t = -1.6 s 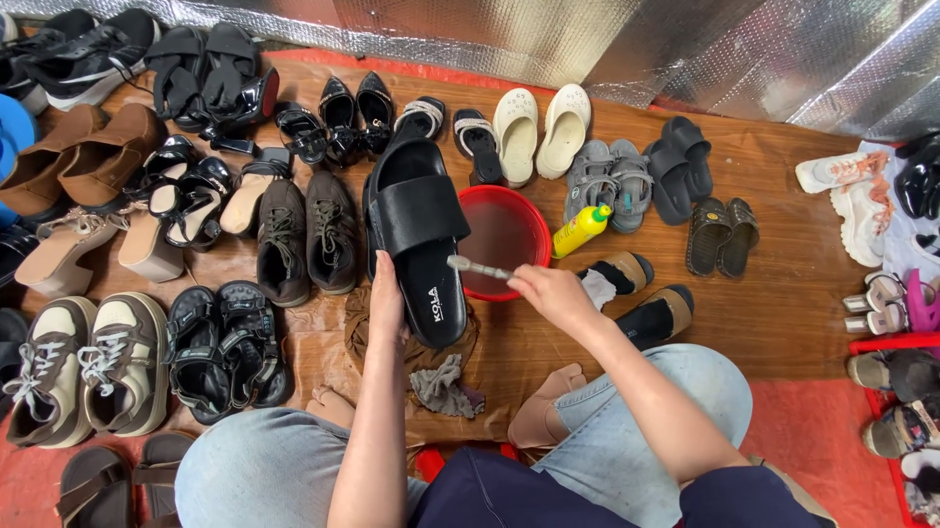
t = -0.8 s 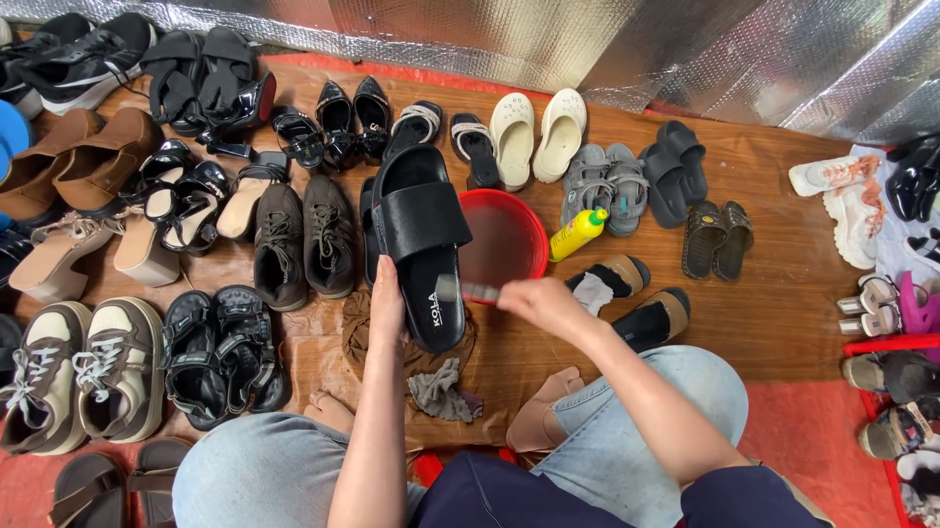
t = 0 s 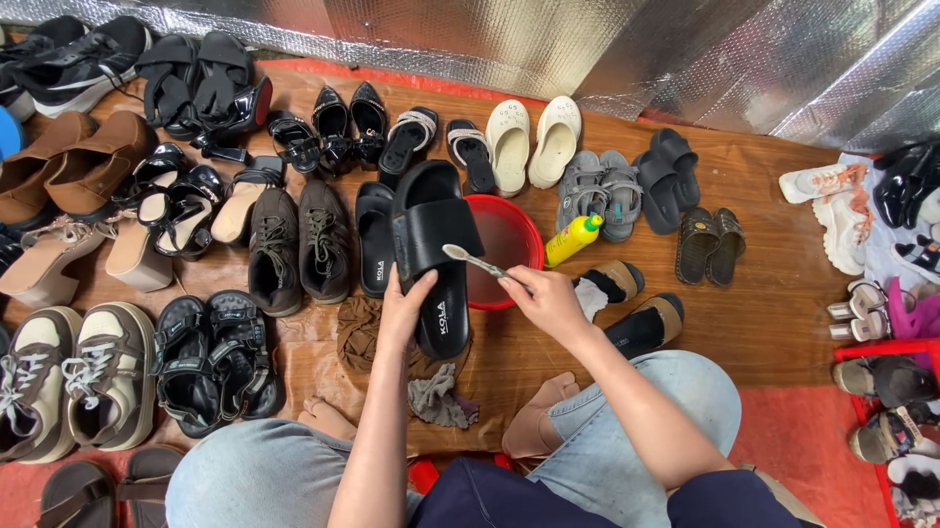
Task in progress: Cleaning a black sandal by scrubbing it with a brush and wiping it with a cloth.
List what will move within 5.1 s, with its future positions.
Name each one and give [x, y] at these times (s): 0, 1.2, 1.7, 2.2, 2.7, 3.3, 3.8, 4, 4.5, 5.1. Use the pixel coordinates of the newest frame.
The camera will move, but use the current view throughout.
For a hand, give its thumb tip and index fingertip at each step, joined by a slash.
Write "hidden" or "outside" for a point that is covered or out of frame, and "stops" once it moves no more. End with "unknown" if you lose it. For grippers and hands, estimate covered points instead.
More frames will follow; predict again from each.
black KOLA slide sandal: [435, 258] [451, 268] [462, 265] [452, 255] [492, 320] [398, 245] [390, 241] [374, 239] [385, 246] [319, 240]
toothbrush: [479, 264] [476, 269] [483, 274] [494, 264] [565, 204] [500, 234] [492, 297] [508, 265] [496, 269] [487, 299]
left hand: [435, 275]/[412, 251] [445, 277]/[414, 251] [470, 286]/[426, 248] [464, 271]/[418, 239] [464, 296]/[469, 275] [370, 256]/[360, 245] [371, 255]/[351, 244] [364, 251]/[339, 239] [380, 257]/[354, 243] [344, 255]/[297, 248]
right hand: [503, 282]/[502, 284] [493, 288]/[498, 292] [485, 278]/[486, 281] [496, 279]/[508, 284] [543, 243]/[542, 222] [511, 269]/[506, 261] [501, 305]/[500, 302] [534, 290]/[533, 284] [523, 290]/[525, 291] [510, 321]/[517, 325]

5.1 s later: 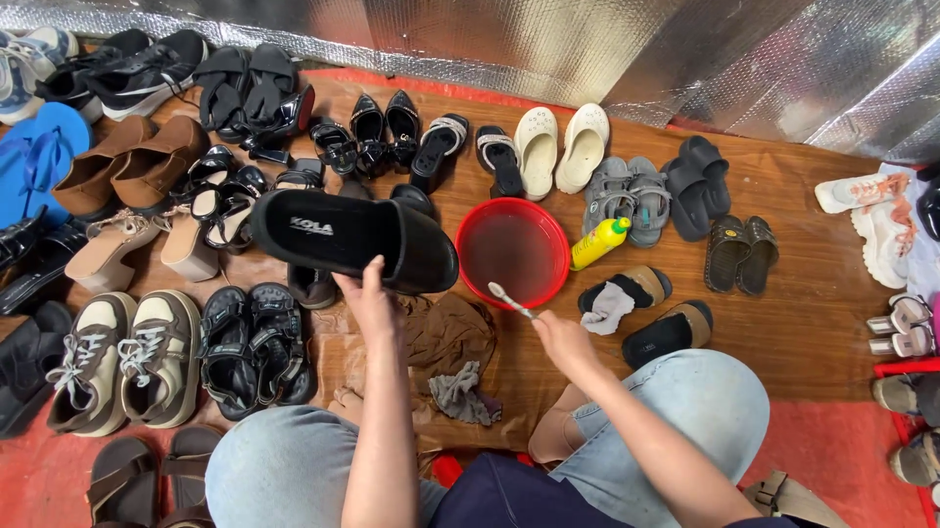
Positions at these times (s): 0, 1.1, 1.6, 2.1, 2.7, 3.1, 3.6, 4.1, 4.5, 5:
black KOLA slide sandal: [355, 239] [359, 246] [383, 244] [406, 261] [479, 260] [527, 280] [505, 249] [522, 252] [451, 230] [466, 239]
toothbrush: [513, 302] hidden hidden hidden [519, 354] stops
grey and purple cloth: [463, 395] [464, 333] [452, 312] [467, 318] [550, 254] [608, 176] [649, 179] [531, 283] [483, 281] [561, 206]
left hand: [378, 254]/[334, 246] [330, 262]/[354, 247] [362, 256]/[393, 246] [383, 263]/[407, 258] [516, 322]/[499, 283] [419, 296]/[518, 283] [475, 278]/[503, 275] [498, 294]/[504, 274] [421, 272]/[449, 267] [442, 277]/[466, 267]
right hand: [534, 324]/[541, 329] [504, 321]/[500, 314] [447, 378]/[446, 305] [464, 353]/[462, 324] [564, 241]/[551, 245] [583, 190]/[595, 187] [634, 214]/[639, 193] [520, 247]/[515, 251] [468, 327]/[479, 329] [541, 251]/[537, 244]

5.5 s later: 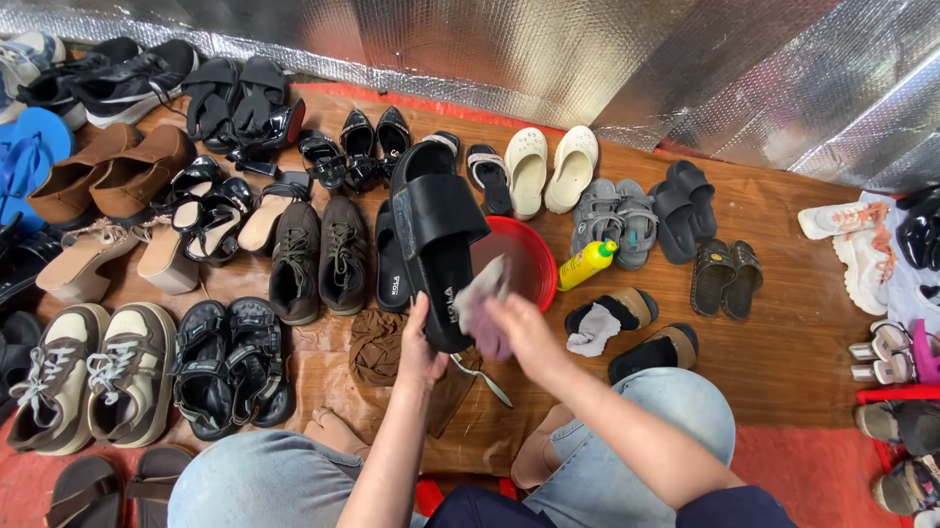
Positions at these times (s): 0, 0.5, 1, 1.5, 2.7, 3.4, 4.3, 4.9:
black KOLA slide sandal: [436, 243] [494, 267] [466, 261] [513, 293] [472, 280] [517, 300] [436, 256] [466, 272]
grey and purple cloth: [483, 305] [494, 285] [550, 252] [571, 216] [514, 287] [541, 236] [436, 331] [550, 255]
left hand: [424, 299]/[428, 280] [469, 324]/[467, 299] [443, 298]/[445, 283] [473, 322]/[494, 318] [473, 317]/[456, 289] [516, 335]/[497, 291] [405, 321]/[425, 307] [451, 317]/[467, 312]
right hand: [491, 307]/[482, 306] [528, 230]/[494, 233] [537, 283]/[546, 257] [575, 224]/[573, 217] [517, 294]/[504, 277] [543, 242]/[541, 217] [454, 360]/[442, 337] [549, 265]/[555, 236]

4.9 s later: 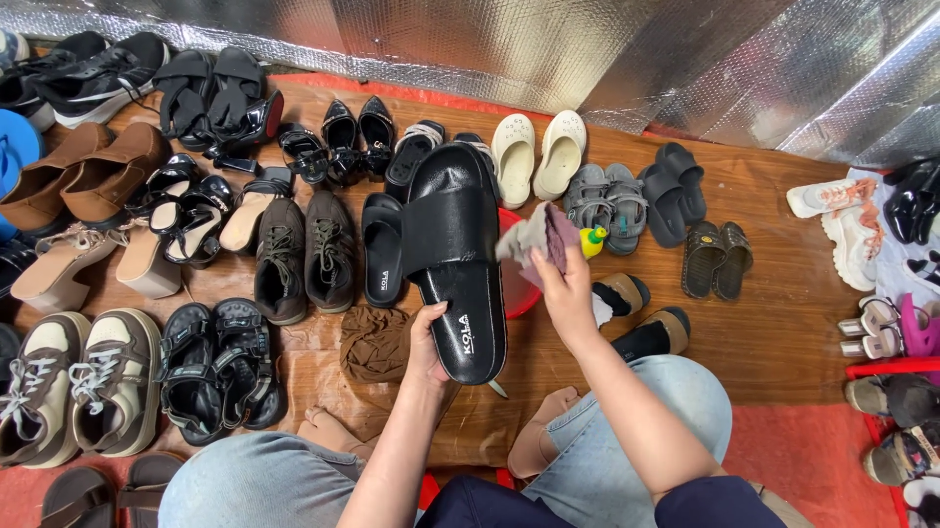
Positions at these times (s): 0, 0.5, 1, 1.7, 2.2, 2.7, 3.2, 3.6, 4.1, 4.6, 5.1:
black KOLA slide sandal: [454, 261] [429, 256] [491, 302] [484, 310] [511, 295] [464, 269] [498, 297] [420, 261] [416, 269] [415, 266] [404, 271]
grey and purple cloth: [536, 241] [510, 277] [578, 199] [501, 244] [564, 212] [461, 305] [511, 196] [440, 375] [446, 317] [465, 291] [482, 289]
left hand: [440, 307]/[456, 302] [414, 286]/[405, 271] [470, 317]/[484, 315] [489, 330]/[529, 337] [464, 306]/[511, 311] [425, 297]/[458, 298] [467, 297]/[511, 313] [394, 278]/[435, 269] [393, 288]/[423, 279] stops
right hand: [536, 250]/[540, 221] [505, 284]/[504, 260] [578, 185]/[571, 172] [521, 249]/[504, 229] [570, 201]/[559, 186] [480, 308]/[454, 301] [519, 213]/[516, 200] [458, 379]/[443, 371] [454, 331]/[455, 320] [467, 306]/[464, 290] [481, 287]/[476, 282]

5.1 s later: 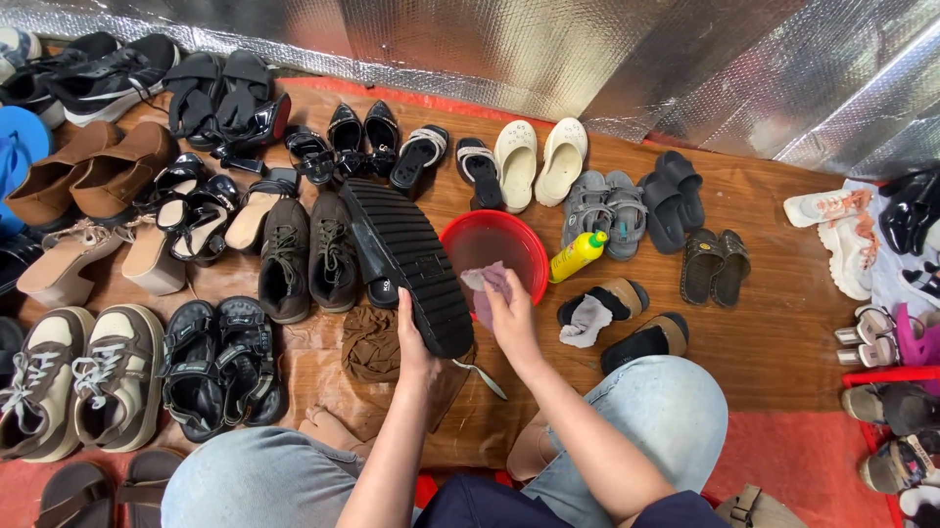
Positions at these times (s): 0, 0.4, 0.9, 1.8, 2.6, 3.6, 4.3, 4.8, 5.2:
black KOLA slide sandal: [408, 268] [396, 259] [465, 268] [478, 300] [455, 293] [451, 287] [395, 263] [402, 264] [410, 265]
grey and purple cloth: [486, 287] [442, 336] [483, 243] [523, 247] [455, 306] hidden [442, 419] stops
white and lilac cloth: [585, 321] [585, 321] [585, 321] [585, 321] [585, 321] [585, 321] [585, 321] [579, 300] [591, 302]
left hand: [398, 283]/[427, 276] [414, 293]/[404, 277] [483, 311]/[462, 276] [446, 298]/[473, 297] [420, 282]/[455, 289] [425, 290]/[439, 283] [344, 271]/[379, 256] [360, 271]/[395, 263] [369, 267]/[402, 261]
right hand: [485, 286]/[480, 281] [441, 335]/[437, 328] [493, 238]/[481, 223] [516, 244]/[523, 252] [452, 317]/[451, 299] [459, 303]/[459, 300] [535, 312]/[555, 304] [603, 317]/[606, 328] [606, 310]/[605, 318]

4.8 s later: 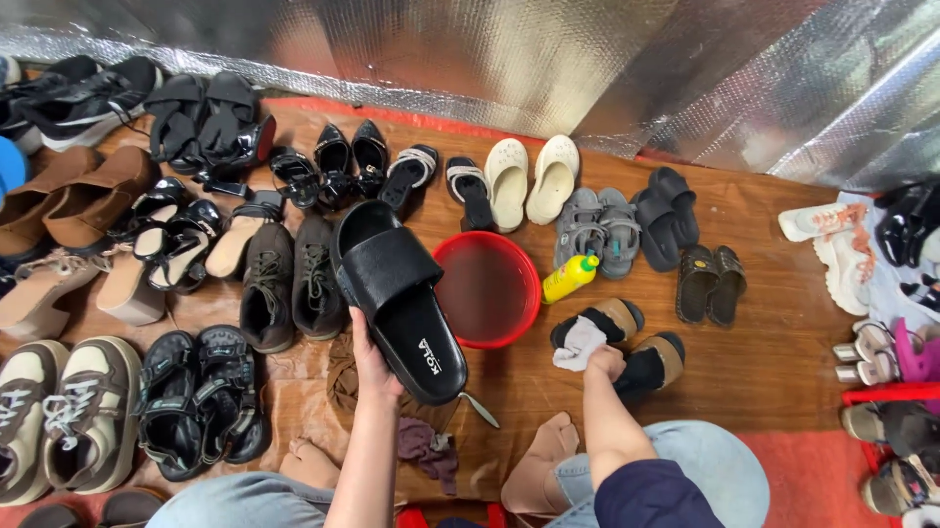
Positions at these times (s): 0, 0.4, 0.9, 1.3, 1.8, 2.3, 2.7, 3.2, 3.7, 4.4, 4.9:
black KOLA slide sandal: [397, 299] [405, 301] [402, 293] [408, 292] [423, 304] [478, 333] [435, 313] [440, 301] [451, 315] stops
white and lilac cloth: [579, 343] [590, 344] [514, 345] hidden outside [464, 332] [422, 478] [419, 469] [439, 492] [450, 448] [424, 451]
left hand: [353, 308]/[389, 297] [362, 305]/[397, 296] [373, 304]/[396, 292] [381, 315]/[395, 299] [382, 316]/[420, 313] [451, 340]/[463, 324] [394, 322]/[428, 316] [409, 319]/[437, 316] [411, 343]/[441, 325] [403, 339]/[441, 326] [409, 329]/[445, 328]
right hand: [607, 344]/[610, 356] [610, 338]/[610, 345] [543, 298]/[541, 286] [505, 350]/[499, 345] [441, 394]/[426, 381] [448, 323]/[439, 298] [434, 395]/[430, 370] [442, 381]/[436, 340] [502, 329]/[476, 289] [511, 307]/[478, 301] [440, 372]/[432, 345]

